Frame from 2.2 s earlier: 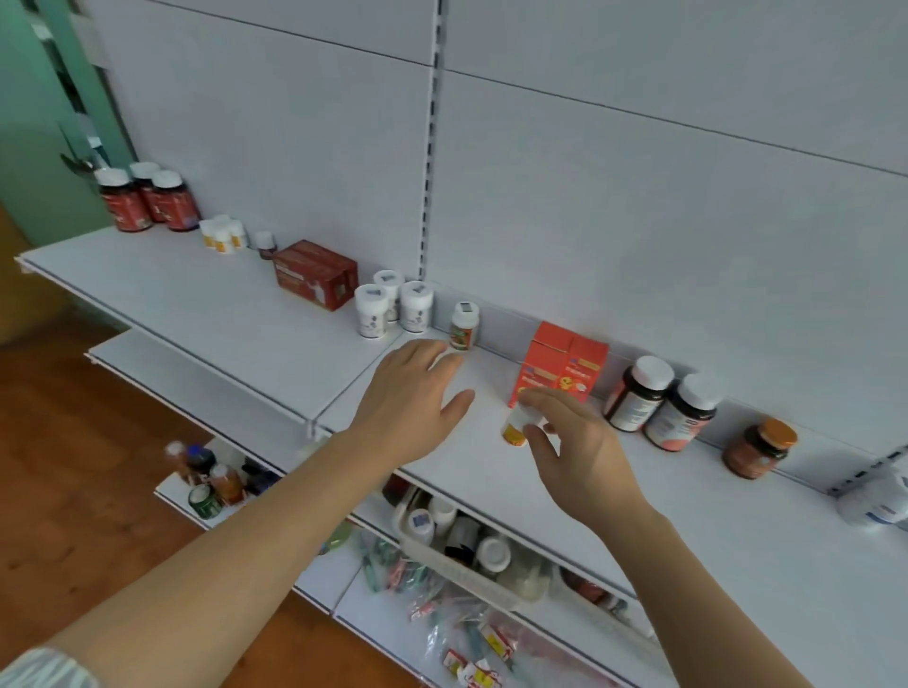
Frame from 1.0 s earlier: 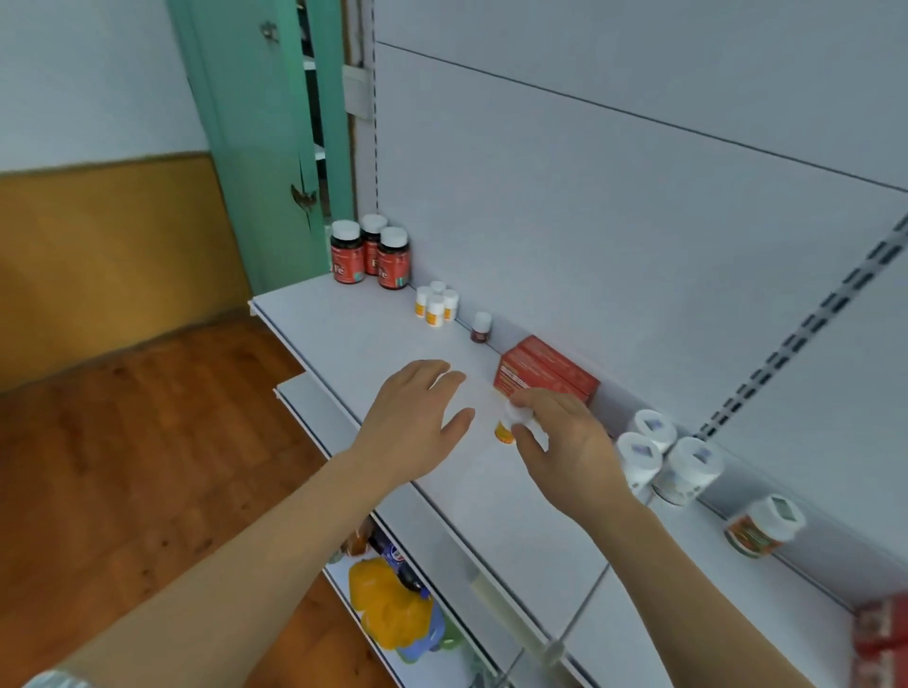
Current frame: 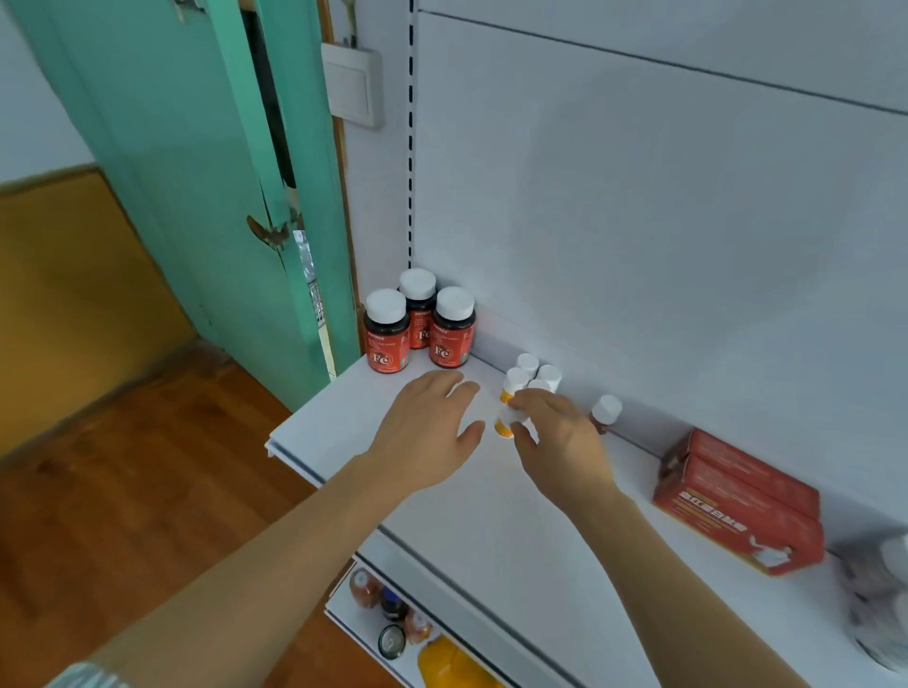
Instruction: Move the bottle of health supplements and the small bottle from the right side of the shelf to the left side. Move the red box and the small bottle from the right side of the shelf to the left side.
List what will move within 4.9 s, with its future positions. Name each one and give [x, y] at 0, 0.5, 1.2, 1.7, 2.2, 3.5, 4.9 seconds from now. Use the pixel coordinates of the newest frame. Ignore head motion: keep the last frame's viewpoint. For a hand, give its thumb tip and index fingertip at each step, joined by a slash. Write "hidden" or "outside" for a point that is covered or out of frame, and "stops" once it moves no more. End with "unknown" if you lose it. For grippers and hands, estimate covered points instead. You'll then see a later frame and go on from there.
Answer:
small white bottle with yellow label: [508, 421] [496, 411] [498, 404] stops
left hand: [481, 418]/[475, 379] [465, 404]/[471, 374] [459, 404]/[471, 378] [561, 450]/[572, 406] outside unknown
right hand: [523, 431]/[515, 409] [513, 421]/[502, 401] [513, 417]/[509, 393] [590, 502]/[641, 476] outside unknown

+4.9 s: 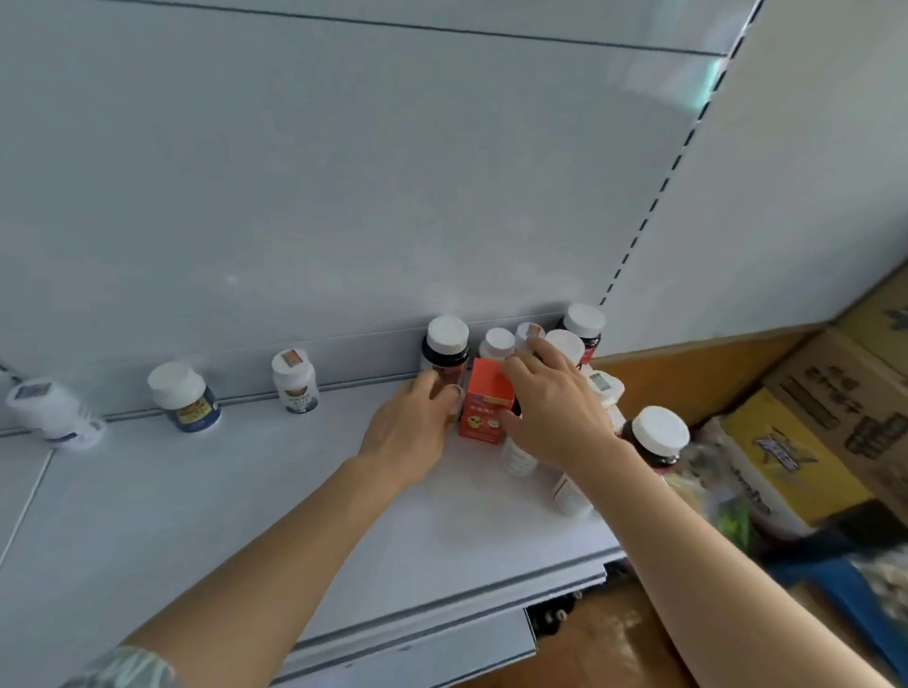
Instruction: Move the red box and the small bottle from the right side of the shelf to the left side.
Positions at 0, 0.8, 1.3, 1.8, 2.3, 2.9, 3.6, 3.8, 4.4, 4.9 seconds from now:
red box with cartoon print: [487, 401] [384, 416] [21, 556] outside outside outside outside outside outside outside
small white bottle with yellow label: [454, 406] [335, 437] outside hidden hidden outside outside outside hidden hidden
left hand: [440, 417]/[449, 397] [342, 409]/[344, 388] outside outside outside outside outside outside outside unknown
right hand: [497, 408]/[503, 367] [390, 407]/[390, 364] outside outside outside outside outside outside outside unknown

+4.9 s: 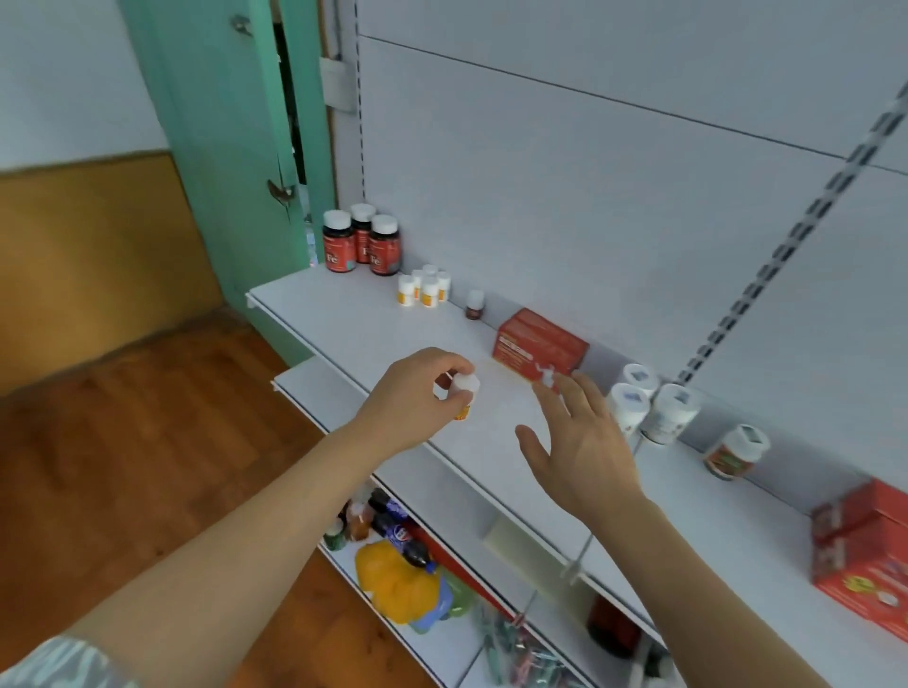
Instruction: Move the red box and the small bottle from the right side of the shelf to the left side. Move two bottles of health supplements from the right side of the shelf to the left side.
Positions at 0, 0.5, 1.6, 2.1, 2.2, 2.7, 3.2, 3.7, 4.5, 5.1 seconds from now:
small white bottle with yellow label: [463, 396] [408, 308] [416, 297] stops
left hand: [464, 389]/[470, 371] [409, 304]/[417, 293] [408, 296]/[415, 290] [421, 298]/[429, 282] [431, 293]/[438, 280] [557, 406]/[579, 380] outside unknown
right hand: [525, 425]/[545, 387] [448, 332]/[467, 305] [423, 328]/[449, 313] [428, 329]/[460, 313] [434, 331]/[470, 318] [547, 450]/[615, 447] outside unknown

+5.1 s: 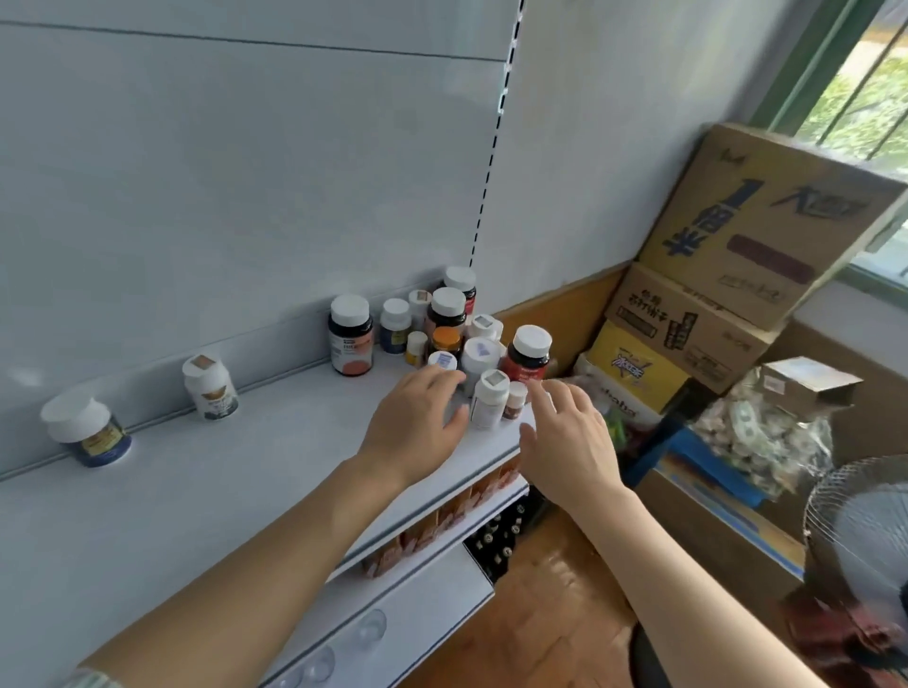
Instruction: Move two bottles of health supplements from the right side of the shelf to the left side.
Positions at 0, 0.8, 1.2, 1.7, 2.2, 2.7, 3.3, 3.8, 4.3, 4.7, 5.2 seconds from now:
white bottle with green and orange label: [490, 400] [491, 408] [442, 419] [309, 476] [80, 579] outside hidden hidden hidden outside outside
small brown bottle with white cap: [515, 400] [516, 409] [474, 406] [344, 457] [133, 536] outside hidden hidden hidden hidden hidden
left hand: [462, 405]/[457, 375] [496, 399]/[498, 383] [441, 401]/[447, 378] [296, 454]/[297, 431] [67, 549]/[14, 522] outside unknown
right hand: [523, 425]/[531, 380] [518, 411]/[515, 401] [479, 398]/[461, 384] [348, 438]/[326, 429] [124, 528]/[96, 515] outside unknown

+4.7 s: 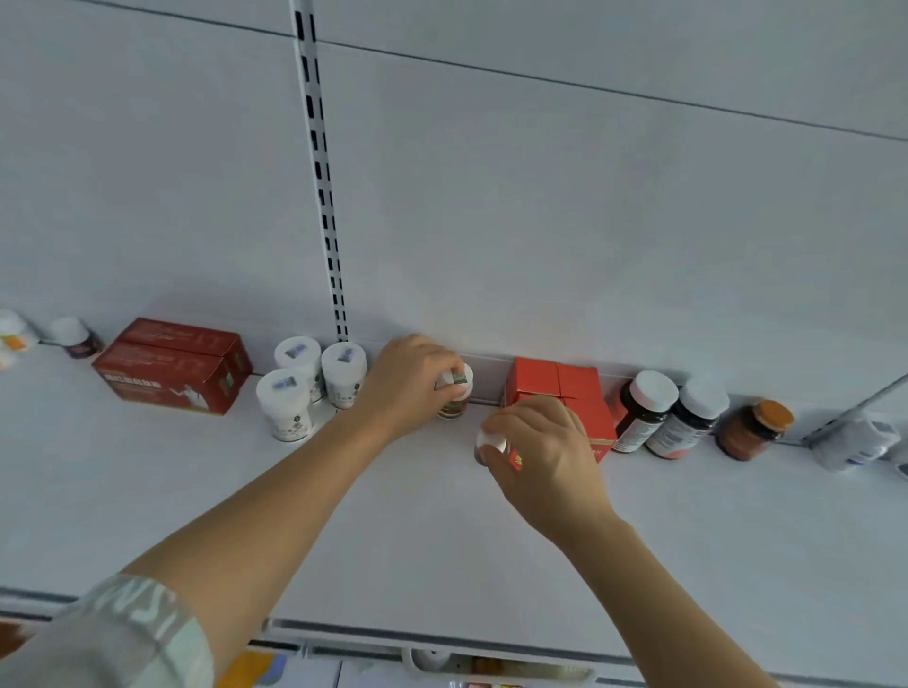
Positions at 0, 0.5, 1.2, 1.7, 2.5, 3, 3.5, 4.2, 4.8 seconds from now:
small brown bottle with white cap: [490, 445] [489, 422] [427, 420] [4, 518] outside outside outside outside outside
left hand: [459, 390]/[452, 377] [453, 385]/[451, 378] [383, 378]/[374, 363] [43, 469]/[52, 434] outside outside outside/[2, 323] [41, 324]/[67, 299] [370, 573]/[402, 492]
right hand: [494, 446]/[491, 443] [492, 422]/[489, 419] [440, 407]/[442, 391] [131, 469]/[129, 451] [59, 364]/[55, 359] [99, 357]/[90, 356] [103, 342]/[94, 337] [104, 363]/[137, 330] [433, 664]/[507, 618]

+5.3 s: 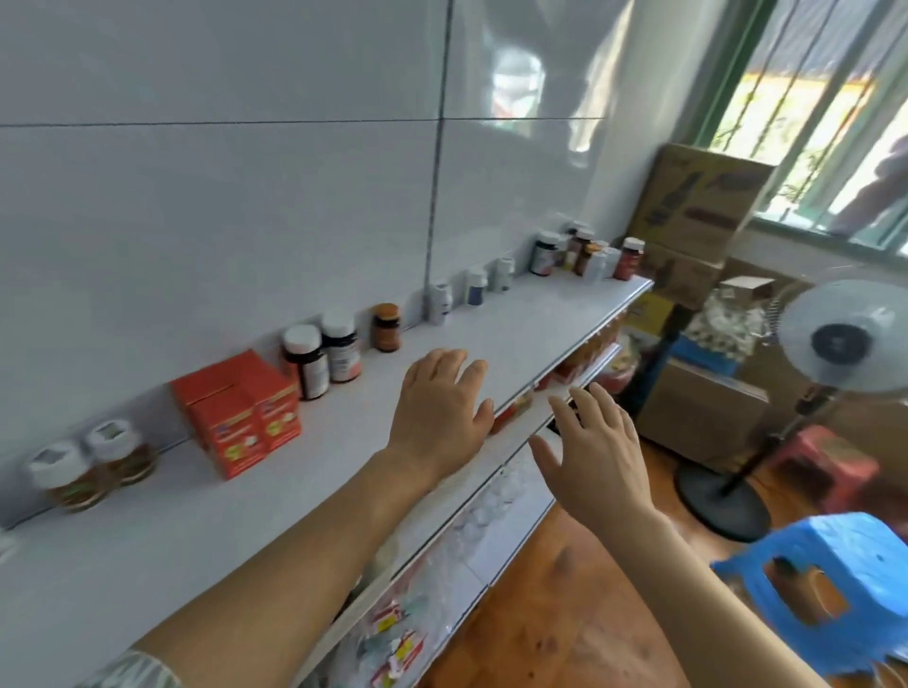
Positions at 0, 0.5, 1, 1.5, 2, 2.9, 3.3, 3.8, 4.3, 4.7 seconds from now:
white supplement bottle with grey print: [609, 262] [609, 262] [609, 262] [609, 262] [609, 262] [630, 241] [634, 237] [633, 269] [620, 340] [541, 389]
red Fe supplement bottle with white cap: [629, 260] [629, 260] [629, 260] [629, 260] [631, 258] [646, 236] [641, 235] [633, 260] [614, 319] [532, 363]
left hand: [488, 397]/[479, 360] [606, 321]/[600, 299] [630, 279]/[618, 267] [618, 256]/[608, 247] [617, 256]/[607, 244] [633, 226]/[625, 224] [635, 223]/[628, 219] [634, 255]/[623, 249] [622, 321]/[606, 313] [544, 368]/[524, 360]
right hand: [535, 438]/[557, 400] [639, 350]/[657, 329] [662, 293]/[666, 278] [647, 262]/[647, 249] [643, 250]/[635, 238] [651, 217]/[644, 213] [648, 212]/[639, 209] [644, 236]/[633, 230] [631, 292]/[617, 284] [550, 333]/[528, 324]

